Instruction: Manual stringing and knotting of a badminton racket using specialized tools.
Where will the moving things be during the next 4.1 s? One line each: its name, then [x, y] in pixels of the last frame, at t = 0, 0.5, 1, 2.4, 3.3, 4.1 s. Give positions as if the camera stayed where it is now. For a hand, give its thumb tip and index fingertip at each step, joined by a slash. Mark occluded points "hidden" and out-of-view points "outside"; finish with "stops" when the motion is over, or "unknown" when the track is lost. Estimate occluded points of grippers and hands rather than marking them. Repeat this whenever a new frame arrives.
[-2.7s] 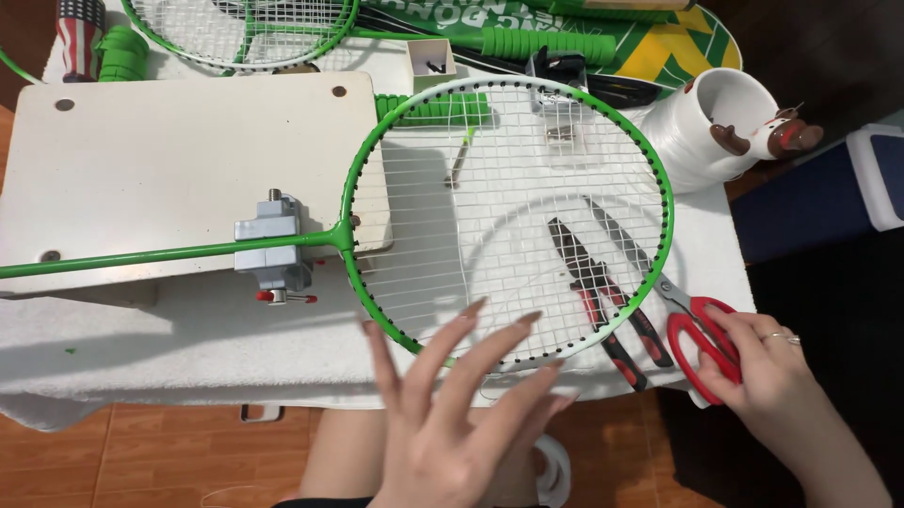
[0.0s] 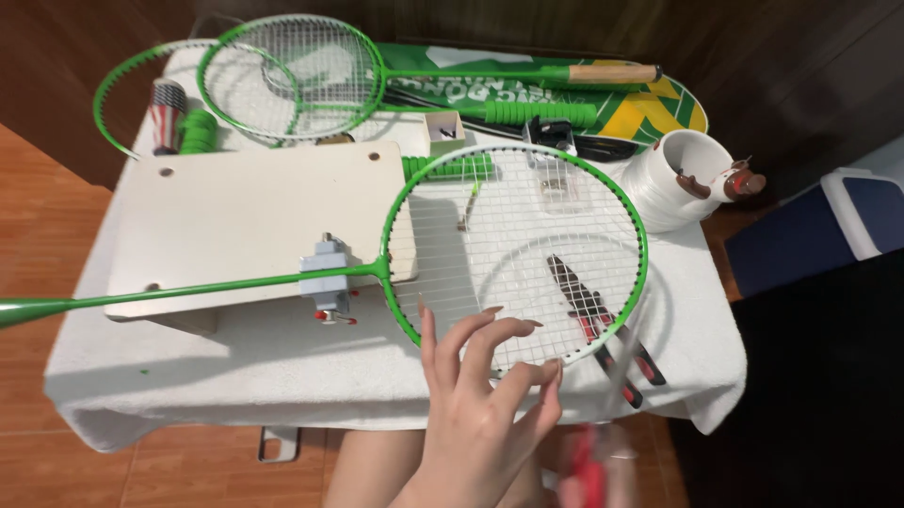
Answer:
red-handled scissors: [600, 430] [704, 350] [658, 310] [650, 308] stops
white racket string: [559, 367] [561, 376] [557, 389] [575, 389] [567, 382] [554, 370]
left hand: [549, 377]/[541, 379] [544, 387]/[542, 380] [522, 377]/[549, 387] [551, 411]/[568, 369] [560, 405]/[571, 362] [545, 400]/[552, 358]
right hand: [560, 472]/[591, 458] [711, 392]/[741, 377] [702, 354]/[723, 325] [597, 404]/[609, 383] [611, 413]/[582, 385] [540, 426]/[561, 383]

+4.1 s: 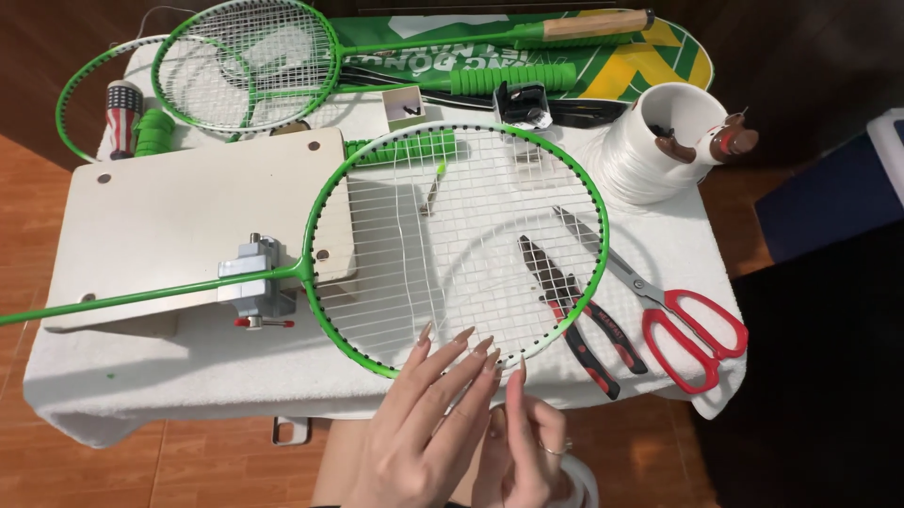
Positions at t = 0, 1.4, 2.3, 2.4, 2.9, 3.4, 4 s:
white racket string: [506, 373] [504, 368] [504, 359] [505, 358] [504, 358] [509, 351] [511, 346]
left hand: [483, 409]/[486, 366] [479, 394]/[486, 361] [482, 398]/[494, 361] [482, 396]/[494, 360] [477, 388]/[492, 354] [487, 388]/[496, 350] [482, 395]/[496, 348]
right hand: [500, 427]/[522, 383] [501, 507]/[506, 488] [498, 416]/[500, 380] [497, 415]/[492, 378] [470, 401]/[459, 383] [540, 393]/[545, 360] [514, 361]/[505, 332]

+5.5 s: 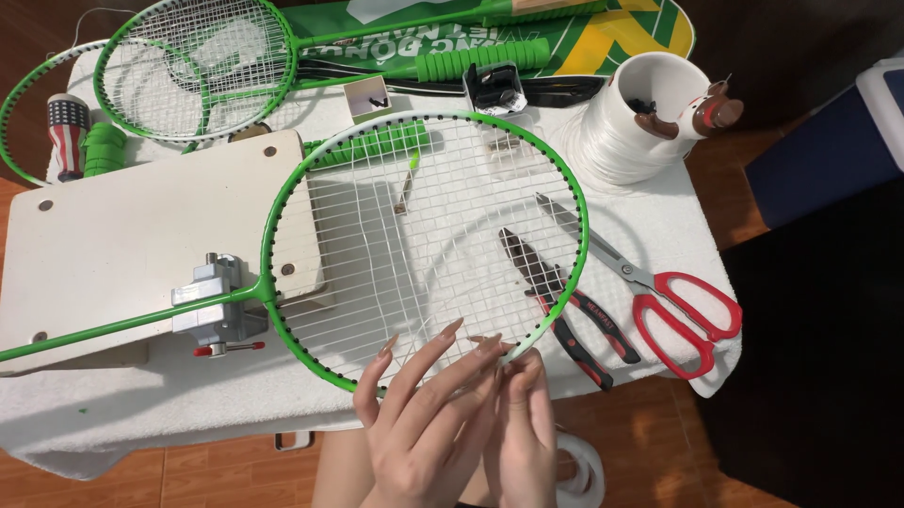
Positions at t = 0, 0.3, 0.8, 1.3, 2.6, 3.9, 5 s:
red and black pliers: [549, 291] [549, 291] [549, 291] [549, 291] [506, 461] [494, 466] hidden
white racket string: [501, 360] [494, 364] [466, 396] [416, 406] [405, 430] [421, 419] [405, 400]
left hand: [484, 389]/[485, 382] [476, 403]/[473, 371] [343, 424]/[338, 401] [365, 374]/[399, 393] [369, 376]/[406, 401] [375, 372]/[410, 401] [389, 391]/[397, 381]
right hand: [524, 375]/[498, 349] [534, 374]/[496, 358] [496, 371]/[492, 354] [524, 379]/[516, 384] [542, 503]/[496, 448] [520, 495]/outside unknown

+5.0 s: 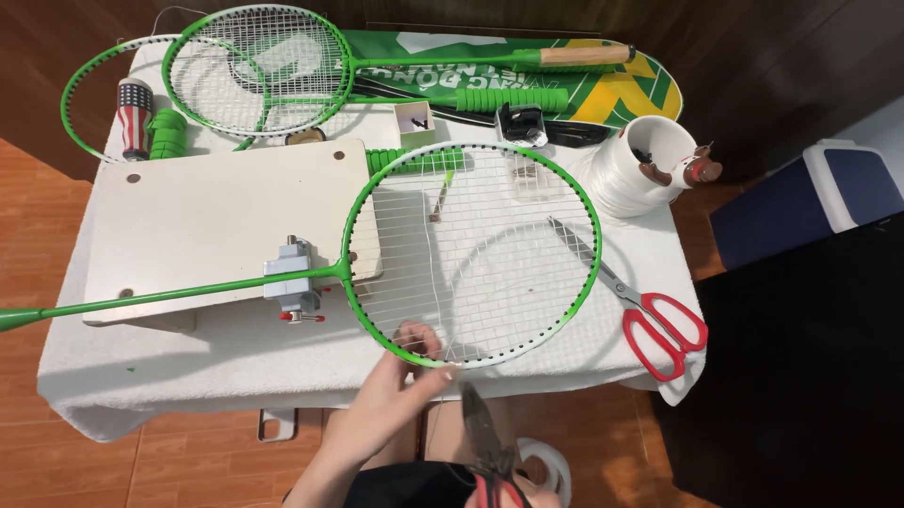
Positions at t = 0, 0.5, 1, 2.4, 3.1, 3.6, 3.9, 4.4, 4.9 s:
red and black pliers: hidden hidden [561, 452] [567, 296] [536, 278] stops
white racket string: [446, 370] [489, 374] [467, 351] [445, 380] [452, 380] [446, 371] [440, 363] [463, 333] [467, 331]
left hand: [437, 359]/[436, 355] [485, 353]/[513, 340] [478, 354]/[486, 329] [437, 417]/[447, 387] [447, 406]/[452, 406] [453, 392]/[460, 392] [449, 400]/[466, 409] [440, 332]/[421, 298] [428, 339]/[426, 325]

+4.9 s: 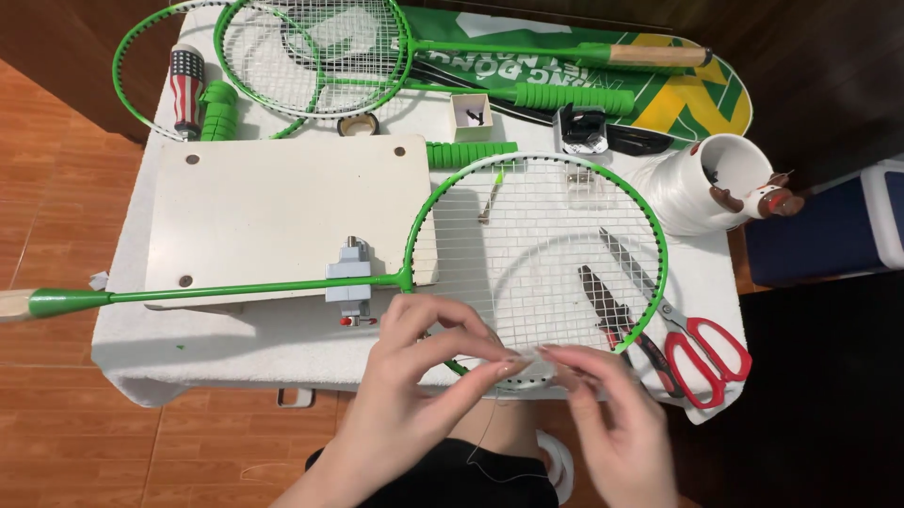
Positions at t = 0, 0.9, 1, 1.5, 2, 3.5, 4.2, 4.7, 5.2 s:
white racket string: [528, 358] [488, 388] [492, 382] [499, 370] [504, 373] [507, 375] [496, 380] [497, 341] [490, 345]
left hand: [497, 371]/[497, 356] [434, 367]/[435, 344] [439, 372]/[443, 353] [427, 387]/[470, 352] [462, 373]/[455, 367] [457, 369]/[461, 360] [452, 368]/[444, 357] [466, 341]/[491, 319] [453, 352]/[463, 334]
right hand: [571, 381]/[561, 352] [534, 411]/[533, 402] [545, 402]/[553, 391] [521, 396]/[536, 394] [517, 389]/[536, 393] [519, 397]/[535, 399] [528, 392]/[542, 363] [514, 362]/[545, 305] [518, 356]/[514, 344]

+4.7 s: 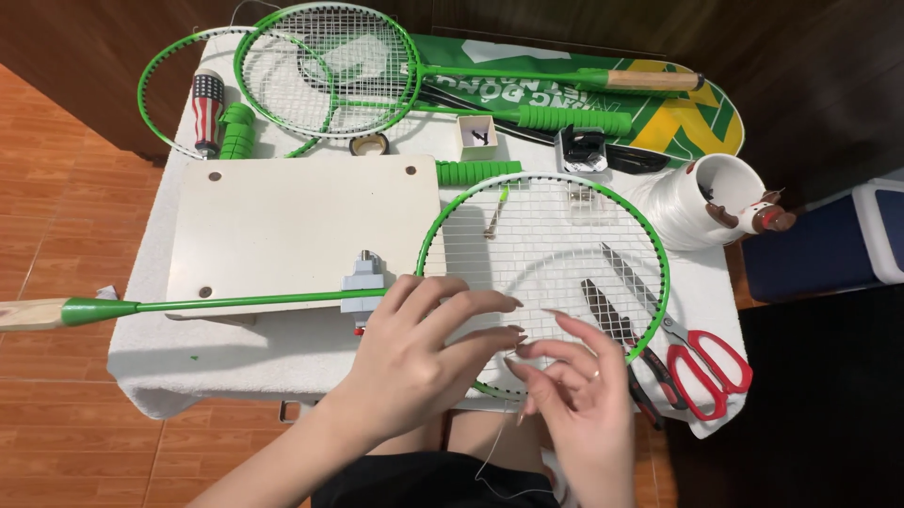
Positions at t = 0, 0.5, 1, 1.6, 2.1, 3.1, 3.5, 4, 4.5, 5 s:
white racket string: [517, 353] [509, 356] [501, 360] [504, 363] [499, 367] [515, 349] [495, 347] [508, 347] [507, 358] [497, 346]
left hand: [490, 352]/[515, 331] [476, 363]/[486, 345] [434, 376]/[473, 344] [465, 361]/[469, 357] [469, 351]/[464, 351] [524, 290]/[536, 294] [454, 288]/[460, 282] [474, 334]/[478, 319] [429, 366]/[464, 326] [461, 346]/[464, 340]
right hand: [531, 374]/[561, 318] [535, 368]/[531, 356] [525, 383]/[525, 363] [526, 392]/[535, 383] [518, 391]/[527, 382] [588, 380]/[592, 352] [623, 373]/[619, 337] [528, 370]/[526, 354] stops

